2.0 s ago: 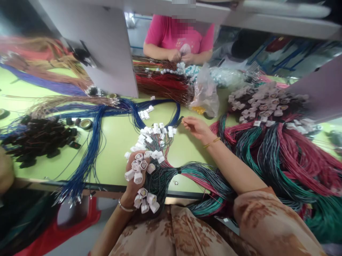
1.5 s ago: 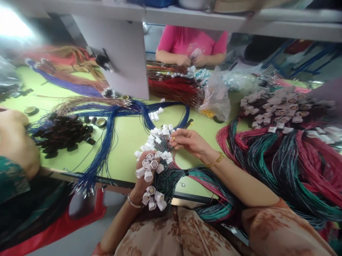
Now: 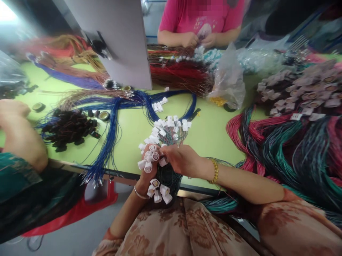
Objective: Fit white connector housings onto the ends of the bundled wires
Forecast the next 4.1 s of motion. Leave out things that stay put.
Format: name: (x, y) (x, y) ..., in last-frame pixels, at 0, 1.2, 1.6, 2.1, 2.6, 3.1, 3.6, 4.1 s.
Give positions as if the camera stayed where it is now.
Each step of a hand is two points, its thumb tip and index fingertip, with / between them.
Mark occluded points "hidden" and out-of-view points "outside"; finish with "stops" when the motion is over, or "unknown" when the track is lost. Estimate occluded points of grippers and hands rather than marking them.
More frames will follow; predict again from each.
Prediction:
green, black and red wire bundle with white connectors: (168, 174) (173, 167) (170, 169) (171, 169) (173, 168) (175, 169) stops
left hand: (159, 150)/(157, 152) (162, 149)/(158, 144) (163, 150)/(161, 145) (164, 153)/(162, 147) (166, 156)/(165, 149) (167, 163)/(170, 157) stops
right hand: (168, 161)/(157, 157) (188, 120)/(189, 118) (170, 140)/(168, 141) (169, 140)/(166, 143) (176, 141)/(172, 143) (170, 144)/(168, 147) (169, 148)/(168, 149) (170, 146)/(171, 146)

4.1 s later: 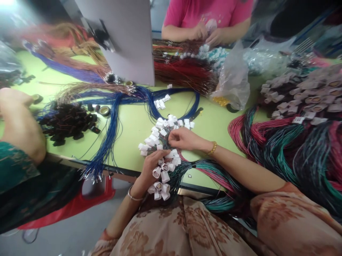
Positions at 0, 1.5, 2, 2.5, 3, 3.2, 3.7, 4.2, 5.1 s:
green, black and red wire bundle with white connectors: (175, 169) (174, 168) (173, 168) (178, 161) (177, 161) (176, 162) (177, 162) (177, 162) (174, 167)
left hand: (168, 161)/(172, 155) (170, 149)/(166, 143) (167, 151)/(165, 144) (167, 139)/(161, 140) (177, 149)/(164, 142) (172, 143)/(160, 140) (171, 146)/(166, 143) (174, 147)/(168, 143) (170, 148)/(168, 144)
right hand: (172, 144)/(172, 145) (175, 141)/(172, 144) (175, 144)/(173, 148) (185, 127)/(179, 127) (199, 113)/(198, 114) (204, 112)/(202, 114) (199, 113)/(200, 114) (200, 112)/(202, 113) (179, 141)/(175, 146)

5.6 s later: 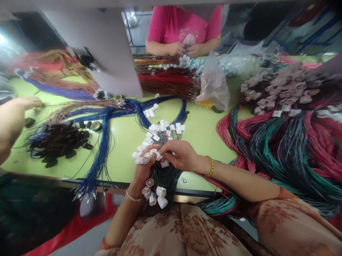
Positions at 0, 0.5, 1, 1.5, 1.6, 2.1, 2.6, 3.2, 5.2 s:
green, black and red wire bundle with white connectors: (167, 175) (168, 175) (171, 167) (172, 167) (172, 165) (168, 170) (168, 173) (168, 173) (170, 170)
left hand: (156, 153)/(159, 148) (155, 151)/(158, 144) (159, 148)/(156, 148) (163, 150)/(159, 150) (160, 151)/(159, 149) (163, 154)/(159, 150) (161, 157)/(157, 152) (162, 156)/(155, 151) (159, 157)/(158, 150)
right hand: (165, 152)/(163, 158) (165, 155)/(162, 159) (165, 140)/(163, 138) (190, 114)/(189, 116) (193, 113)/(192, 115) (166, 143)/(166, 142) (163, 150)/(161, 152) (165, 152)/(164, 152) (191, 112)/(190, 114)

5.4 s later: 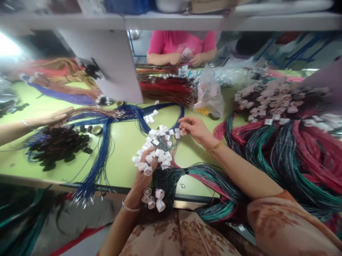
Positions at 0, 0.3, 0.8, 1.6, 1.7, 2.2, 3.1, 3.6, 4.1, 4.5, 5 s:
green, black and red wire bundle with white connectors: (167, 176) (165, 177) (164, 180) (167, 192) (166, 182) (168, 173) (169, 173) (166, 177) (165, 180) (164, 183) (163, 184)
small yellow connector insert: (180, 125) (159, 150) hidden hidden hidden hidden hidden hidden hidden hidden hidden
left hand: (157, 158)/(155, 151) (158, 160)/(156, 152) (157, 161)/(156, 158) (155, 157)/(154, 155) (156, 156)/(156, 155) (159, 161)/(152, 156) (159, 163)/(151, 157) (149, 160)/(150, 158) unknown
right hand: (179, 124)/(179, 123) (158, 151)/(159, 148) (159, 156)/(156, 159) (158, 171)/(148, 164) (161, 156)/(156, 152) (201, 110)/(200, 109) (203, 131)/(201, 130) (202, 128)/(202, 128) (183, 136)/(183, 133) (159, 157)/(155, 160) (159, 162)/(156, 166)

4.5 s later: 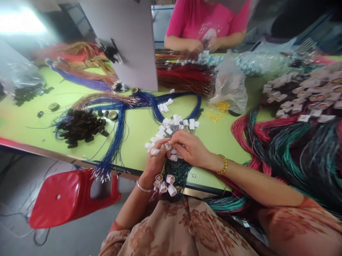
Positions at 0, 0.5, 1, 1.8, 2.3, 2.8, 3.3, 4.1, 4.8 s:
left hand: (166, 145)/(168, 143) (168, 143)/(166, 149) (167, 142)/(165, 149) (167, 141)/(168, 145) (170, 151)/(167, 146) (171, 152)/(167, 148) (173, 153)/(166, 150) (167, 155)/(164, 155) (168, 172)/(169, 157)
right hand: (174, 144)/(170, 146) (172, 149)/(170, 152) (171, 156)/(163, 149) (220, 122)/(220, 121) (178, 140)/(177, 141) (175, 146)/(173, 149) (176, 152)/(171, 151) (175, 140)/(172, 144) (173, 135)/(172, 138)

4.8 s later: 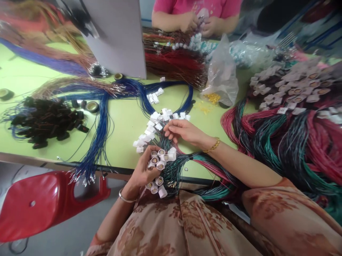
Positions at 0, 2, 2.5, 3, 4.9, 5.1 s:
green, black and red wire bundle with white connectors: (172, 162) (169, 157) (181, 160) hidden (172, 160) (171, 161)
left hand: (161, 169)/(161, 154) (164, 136)/(162, 134) (172, 141)/(171, 137) unknown
right hand: (165, 130)/(164, 133) (155, 183)/(155, 181) (212, 118)/(208, 119) (204, 113)/(207, 116) (181, 138)/(180, 142) (182, 139)/(179, 144)

